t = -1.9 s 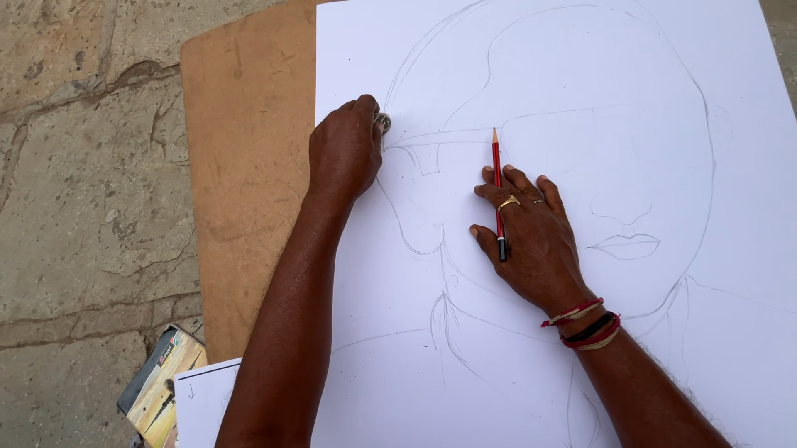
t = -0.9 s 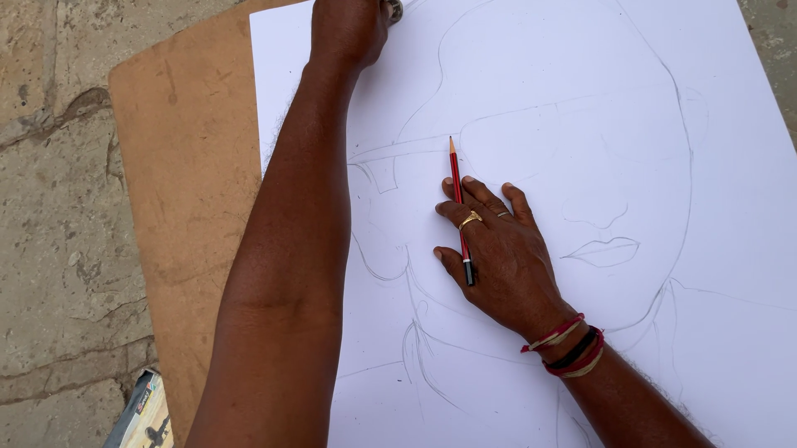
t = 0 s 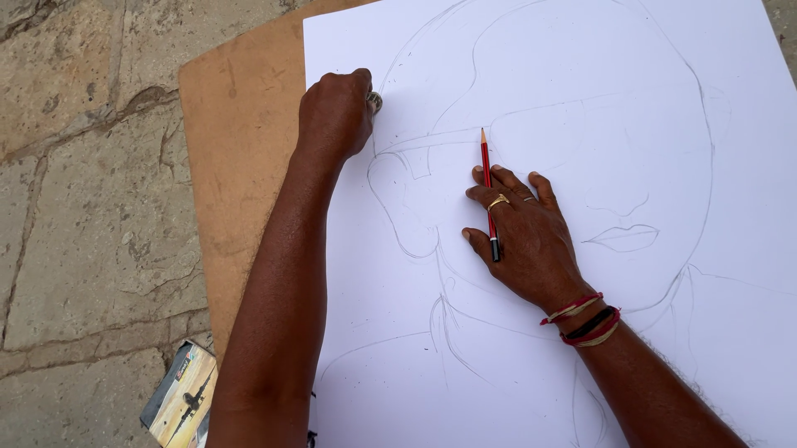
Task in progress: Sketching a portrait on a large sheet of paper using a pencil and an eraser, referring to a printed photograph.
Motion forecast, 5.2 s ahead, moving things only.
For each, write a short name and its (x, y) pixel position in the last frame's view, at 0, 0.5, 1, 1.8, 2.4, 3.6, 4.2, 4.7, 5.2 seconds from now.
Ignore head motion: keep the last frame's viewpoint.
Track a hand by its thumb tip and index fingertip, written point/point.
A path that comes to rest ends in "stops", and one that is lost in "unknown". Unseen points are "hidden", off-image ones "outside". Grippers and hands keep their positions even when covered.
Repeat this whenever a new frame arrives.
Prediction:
red and black pencil: (489, 194) (488, 197) (419, 188) outside outside outside outside outside outside
worn grey eraser: (374, 102) (380, 84) (341, 330) (344, 389) (223, 396) (188, 391) (187, 378) (187, 440) (345, 445)
large white sheet with portrait sketch: (554, 249) (554, 249) (554, 249) (515, 231) (511, 232) (537, 204) (556, 197) (571, 191) (550, 206)
printed portrait photograph: (202, 427) (202, 427) (202, 427) (202, 427) (263, 425) (261, 446) (283, 406) (277, 428) (268, 409)
left hand: (374, 103)/(362, 99) (378, 84)/(373, 81) (341, 335)/(339, 315) (337, 399)/(328, 381) (227, 403)/(215, 401) (197, 396)/(184, 390) (193, 381)/(182, 376) (198, 447)/(187, 434) outside/(340, 430)
right hand: (468, 234)/(474, 197) (468, 236)/(473, 199) (400, 248)/(407, 182) outside/(796, 220) (789, 280)/outside outside unknown

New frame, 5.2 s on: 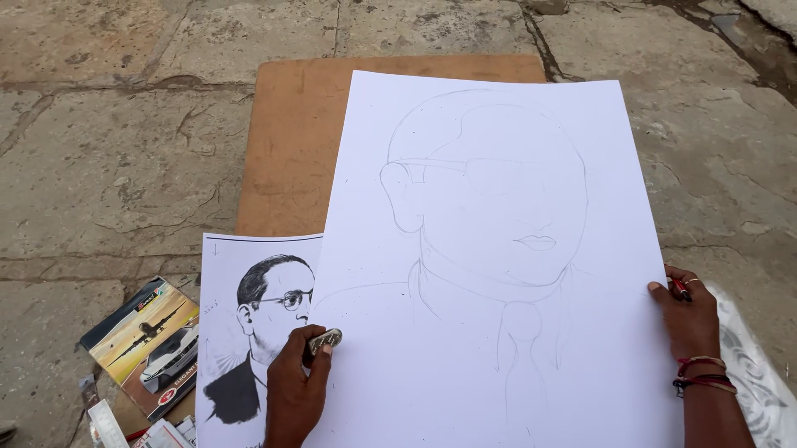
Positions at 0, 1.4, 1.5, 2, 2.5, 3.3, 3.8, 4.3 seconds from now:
red and black pencil: (679, 289) (662, 282) (661, 282) (539, 150) (463, 105) (295, 259) (291, 259) (297, 252)
worn grey eraser: (324, 341) (300, 318) (296, 321) (304, 302) (326, 311) (314, 313) stops
large white sheet with portrait sketch: (486, 246) (495, 226) (484, 231) (463, 229) stops
left hand: (324, 343)/(320, 333) (300, 321)/(300, 313) (296, 325)/(295, 315) (309, 307)/(306, 298) (323, 316)/(323, 306) (313, 318)/(315, 307) stops
right hand: (649, 285)/(657, 271) (609, 285)/(622, 276) (627, 282)/(641, 274) (536, 150)/(529, 142) (439, 114)/(455, 96) (293, 260)/(287, 257) (288, 261)/(281, 258) (294, 252)/(288, 250)

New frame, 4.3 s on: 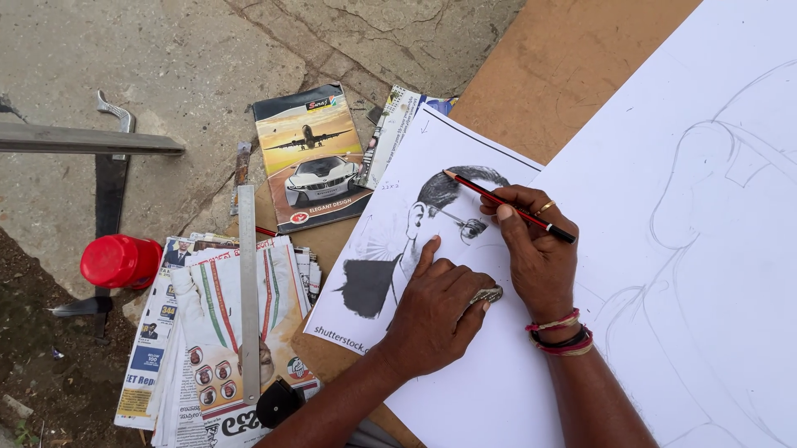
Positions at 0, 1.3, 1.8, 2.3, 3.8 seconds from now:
red and black pencil: (508, 205) outside outside outside outside
worn grey eraser: (486, 296) (462, 302) (462, 306) (448, 311) (420, 323)
left hand: (483, 300)/(491, 291) (460, 306)/(461, 290) (462, 308)/(459, 295) (446, 316)/(448, 299) (419, 325)/(417, 307)
right hand: (505, 206)/(497, 194) outside outside outside outside

